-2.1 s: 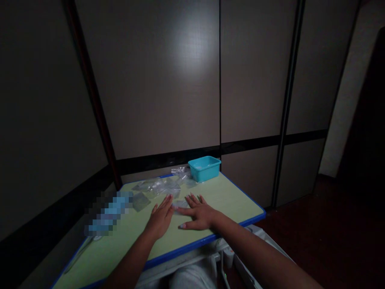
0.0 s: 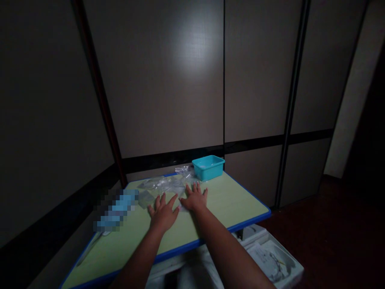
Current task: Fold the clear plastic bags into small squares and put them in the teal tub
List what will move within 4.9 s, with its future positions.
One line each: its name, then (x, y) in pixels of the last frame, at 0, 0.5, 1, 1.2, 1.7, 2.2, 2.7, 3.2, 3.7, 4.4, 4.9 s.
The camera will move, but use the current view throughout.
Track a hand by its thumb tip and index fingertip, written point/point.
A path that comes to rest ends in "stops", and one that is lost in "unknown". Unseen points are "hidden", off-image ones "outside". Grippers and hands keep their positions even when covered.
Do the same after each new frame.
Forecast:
left hand: (178, 207)/(175, 195) (178, 206)/(179, 200) (175, 210)/(179, 204) (176, 210)/(179, 204) (174, 207)/(177, 203) (177, 208)/(178, 201) (178, 208)/(177, 198) stops

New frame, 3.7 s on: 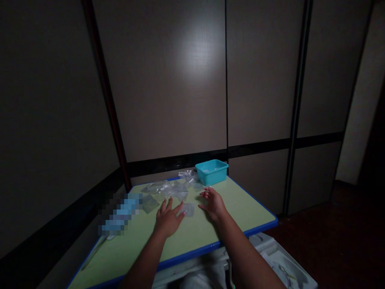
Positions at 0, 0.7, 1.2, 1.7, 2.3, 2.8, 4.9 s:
small folded clear plastic bag: (188, 210) (188, 209) (185, 207) (184, 210) (178, 215) (182, 209) (209, 171)
left hand: (184, 213)/(181, 203) (184, 213)/(182, 204) (181, 210)/(180, 203) (186, 186)/(193, 192) (188, 193)/(185, 204) (183, 188)/(182, 200) unknown
right hand: (208, 188)/(202, 189) (201, 192)/(197, 193) (190, 199)/(190, 205) (186, 210)/(186, 211) (183, 214)/(180, 212) (184, 210)/(185, 203) (205, 162)/(206, 161)

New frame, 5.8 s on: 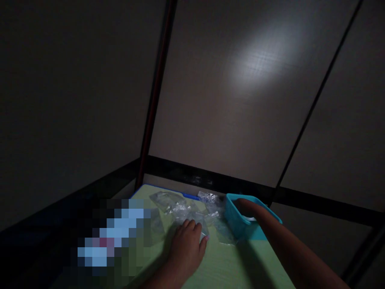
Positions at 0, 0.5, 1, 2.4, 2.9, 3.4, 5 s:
small folded clear plastic bag: (247, 216) (250, 218) (255, 219) stops
large clear plastic bag: (188, 214) (187, 220) (185, 220) (207, 242) (218, 258) (212, 245) (207, 266)
left hand: (204, 237)/(202, 234) (187, 234)/(180, 215) (173, 229)/(169, 223) unknown

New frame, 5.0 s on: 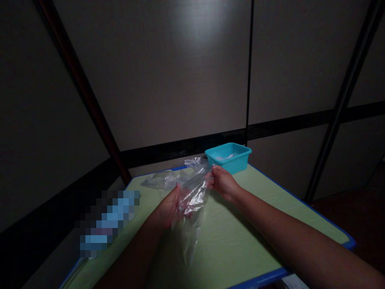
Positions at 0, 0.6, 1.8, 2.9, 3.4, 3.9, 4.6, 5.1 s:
large clear plastic bag: (192, 205) (196, 208) (194, 195) (192, 185) (194, 190) (168, 180) (194, 201) (205, 223)
left hand: (183, 185)/(191, 192) (180, 184)/(178, 182) (173, 178)/(183, 175) (172, 180)/(180, 176) (171, 180)/(181, 175) (156, 176)/(151, 165) (190, 189)/(199, 185) (177, 179)/(184, 179)
right hand: (212, 165)/(211, 170) (204, 173)/(208, 175) (203, 177)/(206, 180) (219, 158)/(213, 164) (205, 173)/(206, 172) (203, 177)/(203, 172) (208, 179)/(206, 180) (211, 184)/(203, 185)

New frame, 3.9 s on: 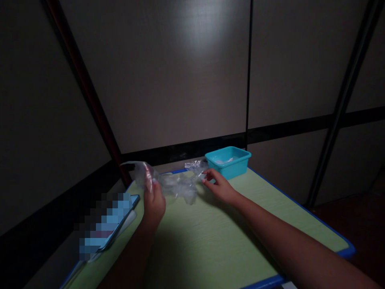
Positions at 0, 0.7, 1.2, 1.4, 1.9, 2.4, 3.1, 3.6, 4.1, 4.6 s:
large clear plastic bag: (168, 183) (194, 205) (205, 227) (204, 229) (204, 229) (206, 227) (206, 229) (205, 229) (205, 231) (204, 232)
left hand: (157, 179)/(152, 168) (190, 192)/(199, 189) (177, 182)/(184, 182) (192, 192)/(196, 191) (191, 197)/(185, 204) (186, 196)/(182, 202) (194, 207)/(192, 201) (189, 202)/(188, 194) (194, 214)/(188, 202) (194, 216)/(187, 207)
right hand: (203, 180)/(203, 176) (208, 183)/(206, 183) (211, 188)/(203, 188) (211, 191)/(204, 191) (218, 200)/(213, 201) (216, 194)/(216, 195) (219, 199)/(217, 196) (217, 201)/(215, 197) (211, 187)/(215, 184) (204, 212)/(207, 206)

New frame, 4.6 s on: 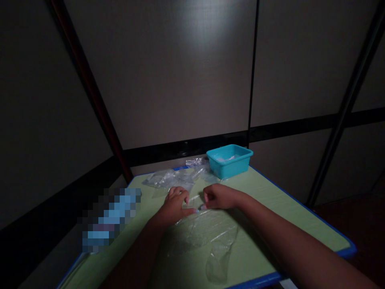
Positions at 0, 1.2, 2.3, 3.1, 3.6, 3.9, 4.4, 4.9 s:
large clear plastic bag: (205, 228) (203, 230) (207, 234) (211, 233) (202, 234) (203, 236) (202, 229) (200, 231)
left hand: (194, 212)/(188, 204) (180, 194)/(178, 194) (201, 225)/(192, 208) (199, 217)/(194, 215) (170, 256)/(170, 258) (185, 241)/(180, 243) (219, 213)/(207, 201) (210, 228)/(196, 212)
right hand: (205, 209)/(208, 203) (207, 221)/(211, 209) (209, 206)/(213, 199) (198, 219)/(190, 197) (194, 233)/(186, 201) (196, 235)/(186, 199) (205, 201)/(197, 187) (201, 202)/(196, 190)

